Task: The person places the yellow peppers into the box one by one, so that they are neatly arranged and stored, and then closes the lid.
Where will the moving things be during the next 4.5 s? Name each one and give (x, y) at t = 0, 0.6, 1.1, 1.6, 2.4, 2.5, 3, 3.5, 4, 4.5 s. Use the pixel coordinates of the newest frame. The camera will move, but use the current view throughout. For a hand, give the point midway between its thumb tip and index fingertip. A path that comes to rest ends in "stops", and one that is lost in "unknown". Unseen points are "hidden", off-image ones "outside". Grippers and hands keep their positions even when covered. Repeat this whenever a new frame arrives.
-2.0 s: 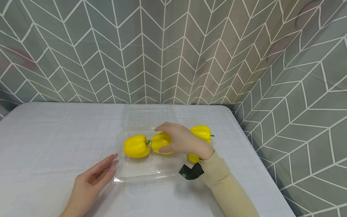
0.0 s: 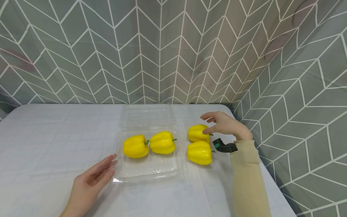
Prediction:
yellow bell pepper: (199, 134) (199, 133) (199, 133) (199, 132) (198, 128) (197, 127) (195, 124) (192, 122) (187, 124) (178, 126)
right hand: (201, 125) (202, 131) (200, 132) (200, 131) (200, 126) (199, 125) (198, 122) (196, 121) (189, 123) (180, 126)

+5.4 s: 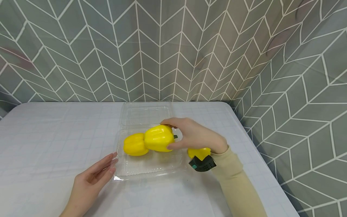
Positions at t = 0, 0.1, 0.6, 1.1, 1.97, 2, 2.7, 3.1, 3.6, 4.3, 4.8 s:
yellow bell pepper: (159, 138) (158, 140) (151, 147) (145, 155) (139, 160) (139, 160) (136, 162) stops
right hand: (162, 138) (161, 139) (154, 147) (147, 153) (140, 160) (140, 160) (137, 161) (137, 160) (138, 160) (145, 159) (147, 157)

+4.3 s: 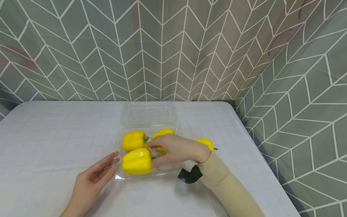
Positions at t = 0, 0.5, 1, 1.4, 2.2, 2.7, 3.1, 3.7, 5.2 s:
right hand: (146, 158) (149, 156) (152, 156) (159, 155) (182, 142) (196, 143) (205, 145) (203, 149) (197, 144)

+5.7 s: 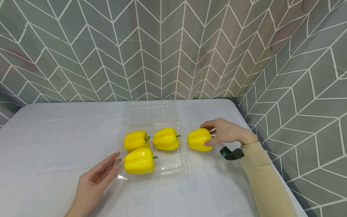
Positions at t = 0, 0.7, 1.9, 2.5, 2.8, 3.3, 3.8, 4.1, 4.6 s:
yellow bell pepper: (200, 140) (201, 134) (184, 143) (175, 150) (171, 153) (170, 154) stops
right hand: (201, 138) (203, 133) (185, 142) (177, 149) (173, 153) (171, 154) (172, 154) (170, 156) (169, 156)

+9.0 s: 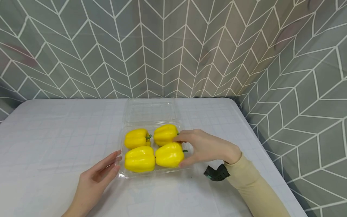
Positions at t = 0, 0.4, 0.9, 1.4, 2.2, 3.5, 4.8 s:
right hand: (173, 156) (176, 154) (172, 156) (171, 156) (176, 151) (181, 122) (181, 121)

